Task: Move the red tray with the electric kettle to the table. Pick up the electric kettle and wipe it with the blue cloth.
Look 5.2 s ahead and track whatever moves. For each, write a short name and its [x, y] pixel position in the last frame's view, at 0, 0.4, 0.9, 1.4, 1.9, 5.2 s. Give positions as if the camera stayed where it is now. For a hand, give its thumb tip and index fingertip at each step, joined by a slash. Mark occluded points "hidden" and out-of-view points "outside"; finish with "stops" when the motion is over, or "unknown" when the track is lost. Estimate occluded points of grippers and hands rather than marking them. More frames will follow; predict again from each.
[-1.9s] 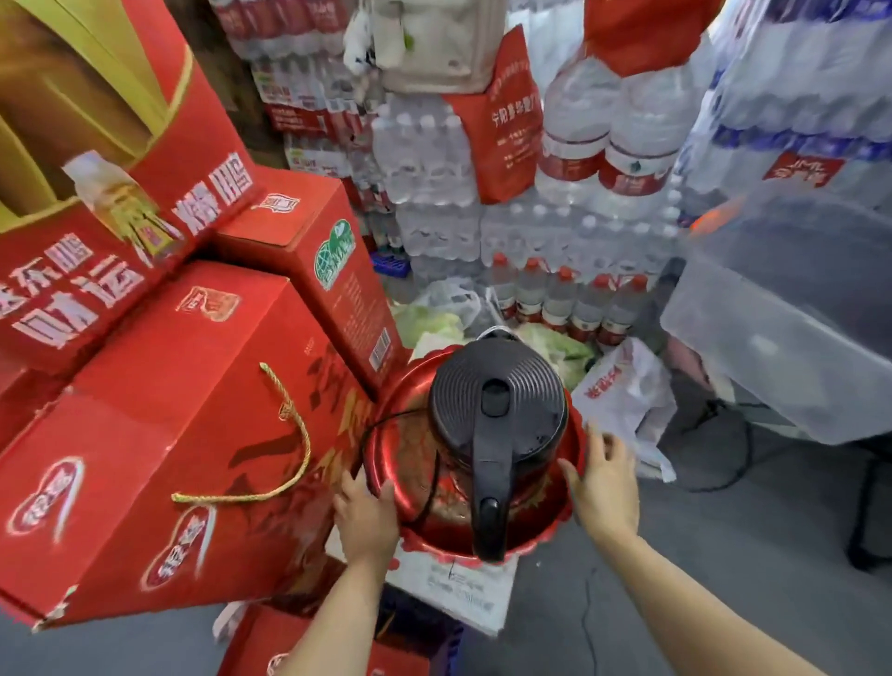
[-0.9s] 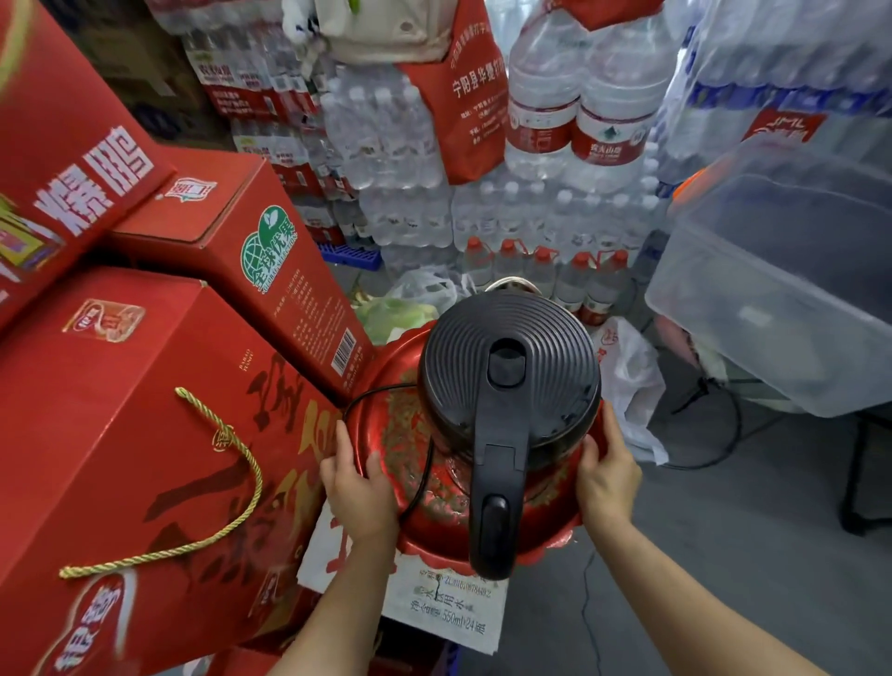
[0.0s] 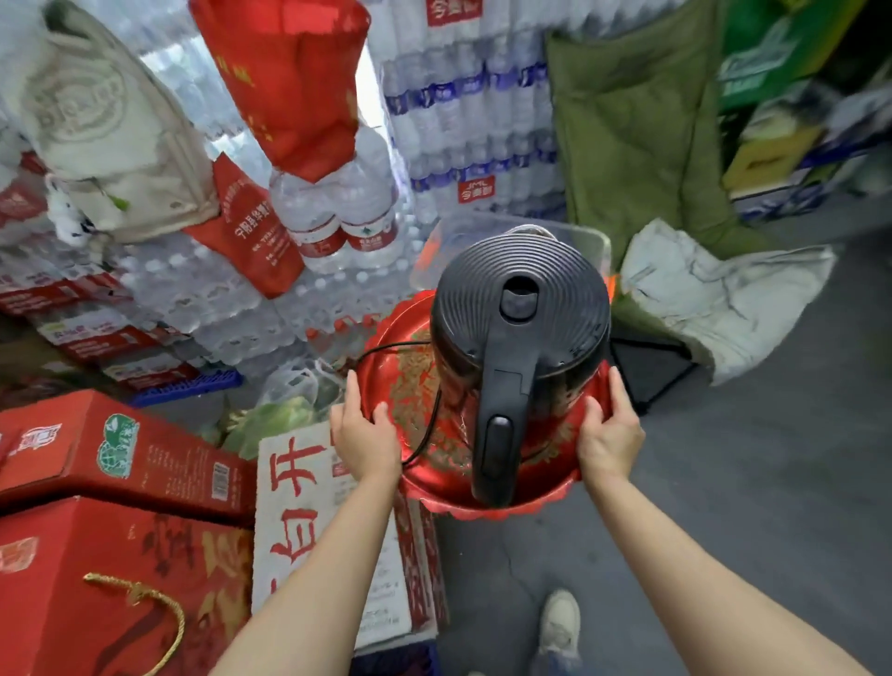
red round tray: [481, 404] [625, 333] [783, 258] outside outside outside
red and black electric kettle: [516, 342] [677, 269] [869, 202] outside outside outside
left hand: [382, 401]/[348, 369] [527, 311]/[502, 276] [686, 219]/[669, 184] outside outside outside
right hand: [588, 399]/[612, 369] [749, 355]/[777, 328] outside outside outside outside

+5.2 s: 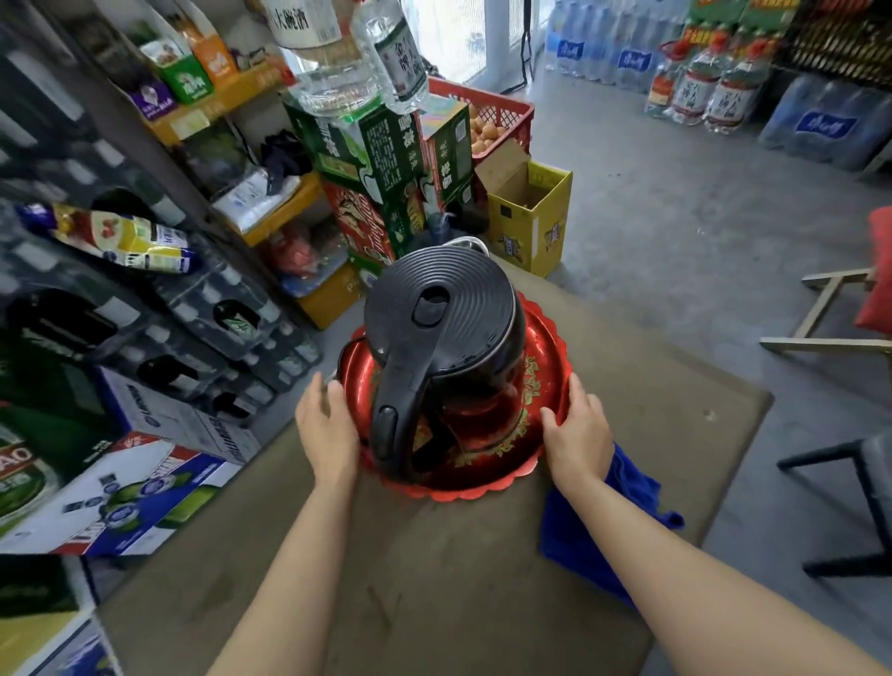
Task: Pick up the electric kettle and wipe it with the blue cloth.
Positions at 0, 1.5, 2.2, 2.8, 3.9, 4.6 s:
red and black electric kettle: [446, 348] [351, 400] outside hidden hidden hidden
blue cloth: [606, 523] [611, 487] [219, 449] outside hidden outside
left hand: [332, 377]/[326, 371] [99, 342]/[7, 303] unknown
right hand: [546, 402]/[573, 371] [684, 561]/[604, 439] outside unknown

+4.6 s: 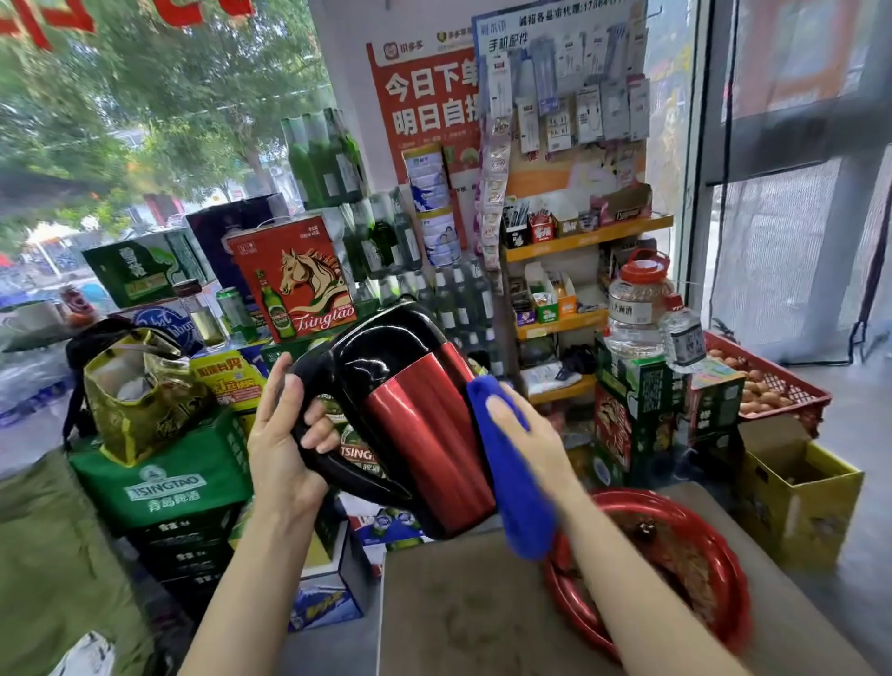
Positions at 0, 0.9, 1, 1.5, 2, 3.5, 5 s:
red and black electric kettle: [408, 421] [460, 451] [462, 432] [442, 399] [420, 438] [413, 550] [457, 569]
blue cloth: [510, 467] [475, 368] [508, 359] [500, 456] [510, 477] outside outside
left hand: [302, 376]/[297, 347] [355, 378]/[347, 336] [329, 371]/[323, 339] [352, 362]/[335, 331] [334, 378]/[305, 344] [456, 539]/[424, 520] outside
right hand: [484, 399]/[488, 384] [446, 291]/[464, 281] [494, 311]/[482, 342] [471, 446]/[497, 392] [488, 421]/[486, 393] [505, 621]/[498, 617] [496, 611]/[500, 545]

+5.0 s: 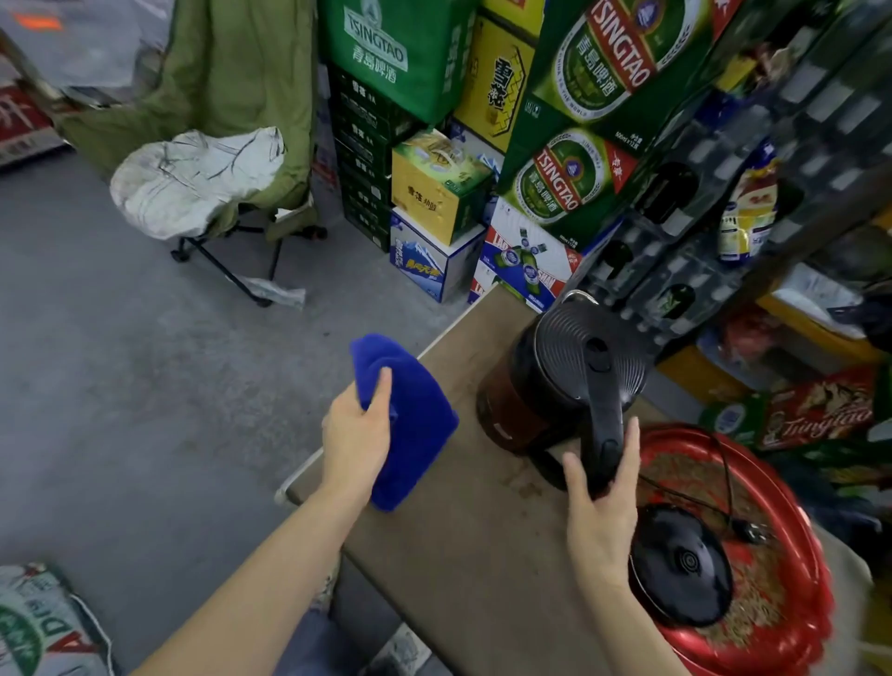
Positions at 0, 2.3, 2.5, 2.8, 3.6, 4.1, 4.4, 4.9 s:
red and black electric kettle: [560, 379] [622, 189] [583, 170] [612, 111] outside [642, 42] [592, 34] outside
blue cloth: [404, 418] [513, 176] outside outside [507, 132] [522, 5] outside [355, 16]
left hand: [381, 365]/[391, 406] [580, 200]/[517, 81] outside [452, 11]/[492, 51] [549, 212]/[604, 75] [549, 0]/outside outside outside
right hand: [560, 451]/[628, 412] outside outside outside unknown

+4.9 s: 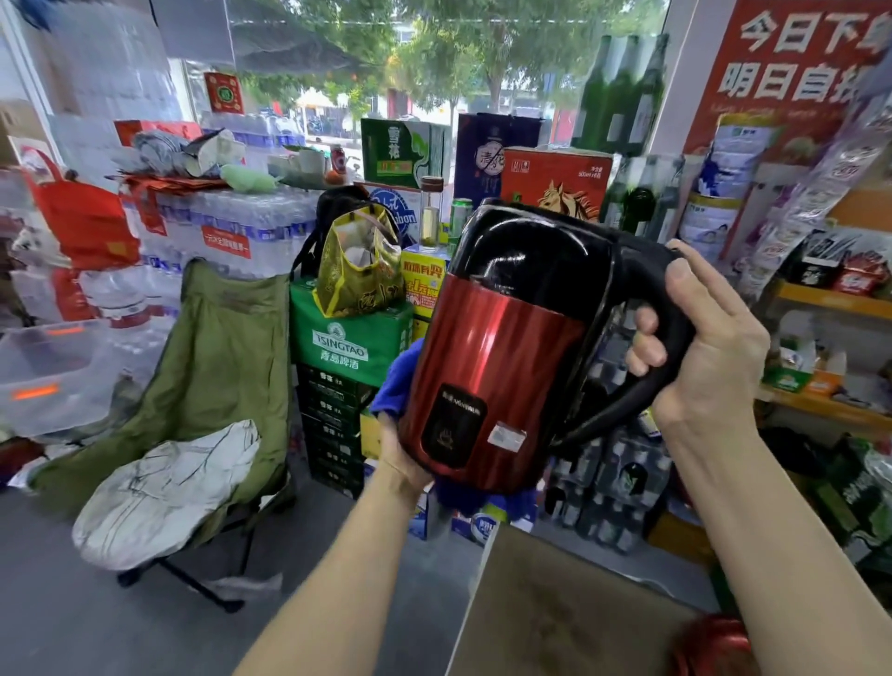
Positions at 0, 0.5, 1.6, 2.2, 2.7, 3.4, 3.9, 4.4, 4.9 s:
red and black electric kettle: [513, 348] [509, 331] [536, 433] [575, 406] [619, 495] [590, 598] [587, 607] [575, 607] [555, 611]
blue cloth: [418, 418] [511, 486] [456, 366] [523, 522] outside outside outside [667, 621] [643, 617]
left hand: [400, 372]/[442, 364] [447, 440]/[483, 417] [486, 367]/[495, 356] [501, 422]/[538, 429] [568, 592]/[610, 615] [497, 670]/outside unknown
right hand: [674, 262]/[671, 239] [650, 287]/[662, 264] [658, 382]/[669, 336] [695, 362]/[718, 333] [700, 495]/[731, 476] [601, 668]/[638, 644] unknown

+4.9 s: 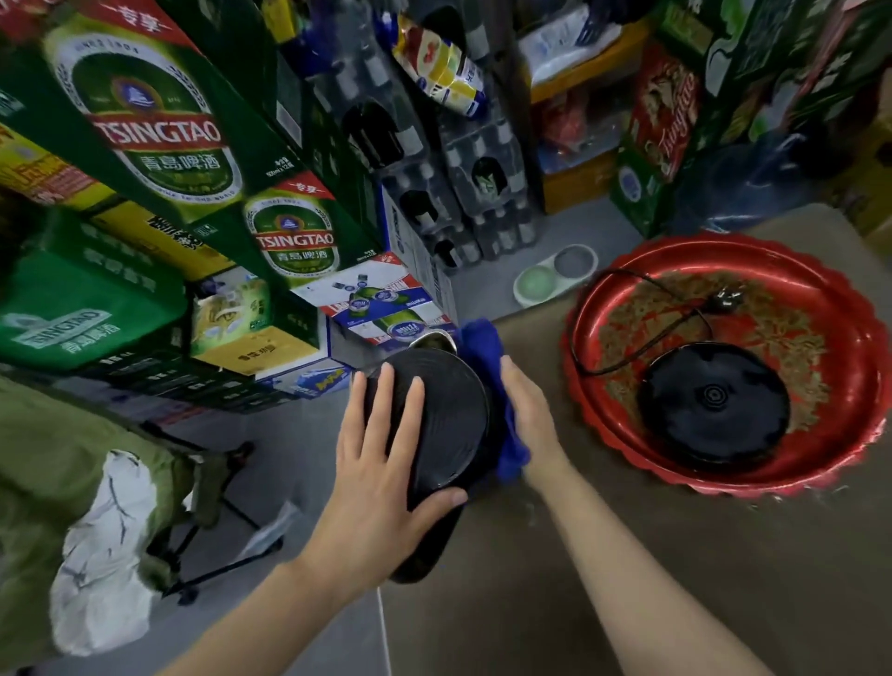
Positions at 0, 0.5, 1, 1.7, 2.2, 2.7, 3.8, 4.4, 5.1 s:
red and black electric kettle: [435, 432] [443, 429] [421, 401] [427, 500] [435, 472] [440, 365] [470, 350] [481, 354] [488, 383]
blue cloth: [495, 397] [501, 390] [499, 401] [511, 404] [498, 381] [535, 393] [521, 439] [524, 508] [713, 542]
left hand: [463, 480]/[417, 382] [435, 500]/[430, 387] [485, 476]/[418, 326] [457, 579]/[499, 513] [444, 545]/[480, 453] [461, 317]/[437, 248] [472, 304]/[435, 249] [564, 395]/[463, 309] [565, 419]/[473, 321]
right hand: [491, 358]/[480, 350] [504, 367]/[483, 367] [510, 362]/[486, 372] [487, 379]/[475, 381] [459, 371]/[461, 391] [521, 410]/[510, 380] [559, 425]/[546, 414] [512, 475]/[521, 456] [764, 670]/[714, 599]

